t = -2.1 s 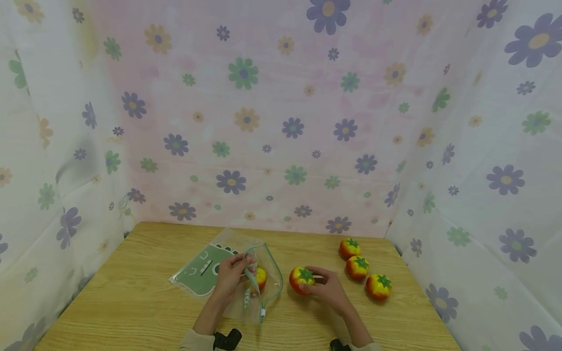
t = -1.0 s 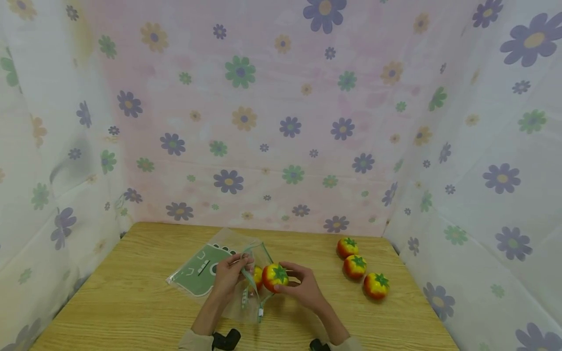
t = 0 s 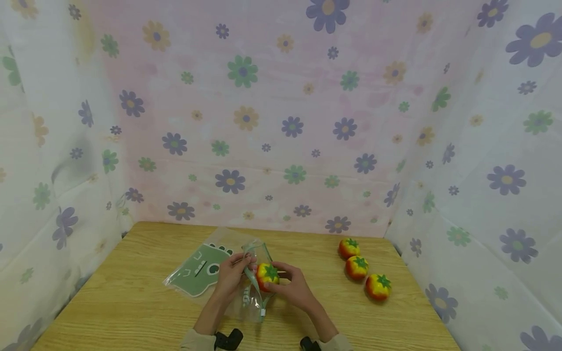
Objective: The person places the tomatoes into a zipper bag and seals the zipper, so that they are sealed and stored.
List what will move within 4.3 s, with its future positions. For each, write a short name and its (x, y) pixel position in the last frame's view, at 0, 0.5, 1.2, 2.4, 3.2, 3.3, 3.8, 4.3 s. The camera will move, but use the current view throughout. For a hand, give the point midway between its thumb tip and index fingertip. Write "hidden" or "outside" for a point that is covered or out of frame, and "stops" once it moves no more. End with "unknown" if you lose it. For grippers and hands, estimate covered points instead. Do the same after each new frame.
red and yellow tomato: (267, 277) (265, 278) (262, 276) (256, 278) (253, 279) stops
right hand: (272, 274) (270, 276) (267, 276) (259, 277) (254, 278) (254, 278) (265, 269) (294, 258)

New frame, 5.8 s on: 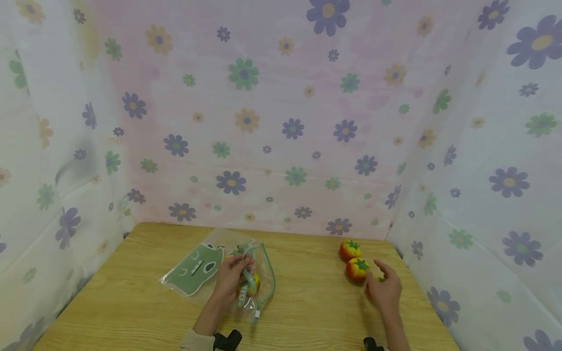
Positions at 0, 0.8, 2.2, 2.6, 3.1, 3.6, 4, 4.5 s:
red and yellow tomato: (377, 284) (378, 288) (380, 287) (368, 282) (337, 282) (306, 282) (284, 284) (268, 282)
right hand: (379, 269) (387, 284) (386, 281) (372, 279) (341, 278) (310, 281) (289, 284) (274, 280)

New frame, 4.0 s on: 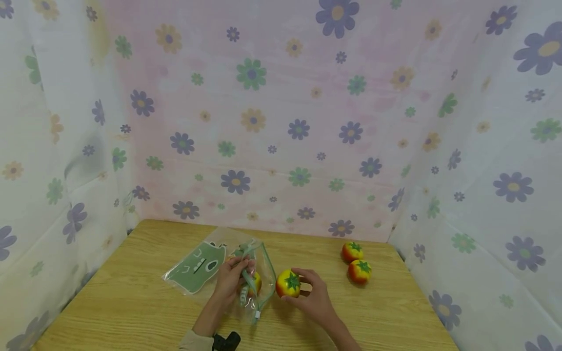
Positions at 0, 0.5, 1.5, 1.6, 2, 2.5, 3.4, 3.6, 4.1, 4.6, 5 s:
red and yellow tomato: (252, 283) (252, 283) hidden hidden hidden hidden hidden hidden hidden hidden (224, 274)
red and yellow tomato: (288, 284) (272, 281) (270, 279) (269, 279) (265, 278) (265, 278) (264, 279) (263, 279) stops
right hand: (292, 283) (277, 279) (276, 277) (274, 277) (269, 277) (267, 277) (269, 278) (268, 277) (266, 277) stops

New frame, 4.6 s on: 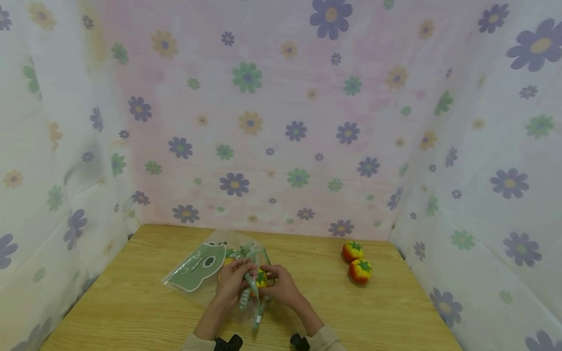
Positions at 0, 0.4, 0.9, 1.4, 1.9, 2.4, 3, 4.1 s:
right hand: (262, 279) (263, 278) (259, 277) (267, 277) (291, 269) (312, 264) (354, 246) (367, 266)

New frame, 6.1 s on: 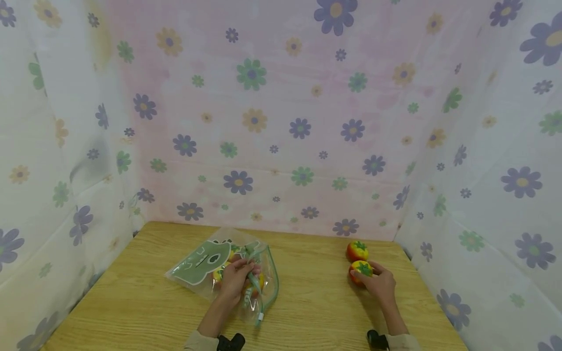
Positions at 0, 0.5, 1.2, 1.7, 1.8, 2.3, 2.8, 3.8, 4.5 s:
red and yellow tomato: (360, 273) (353, 272) (335, 274) (325, 278) (321, 280) (301, 288) (285, 288) (271, 286) (268, 285)
right hand: (367, 268) (360, 267) (343, 271) (330, 275) (326, 278) (307, 286) (290, 286) (275, 284) (271, 285)

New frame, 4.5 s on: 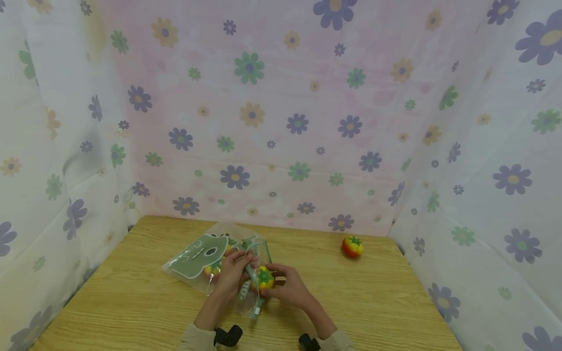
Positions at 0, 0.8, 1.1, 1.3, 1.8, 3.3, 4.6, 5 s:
right hand: (267, 279) (262, 277) (261, 278) (260, 275) (258, 274) (317, 264) (366, 253) (366, 253)

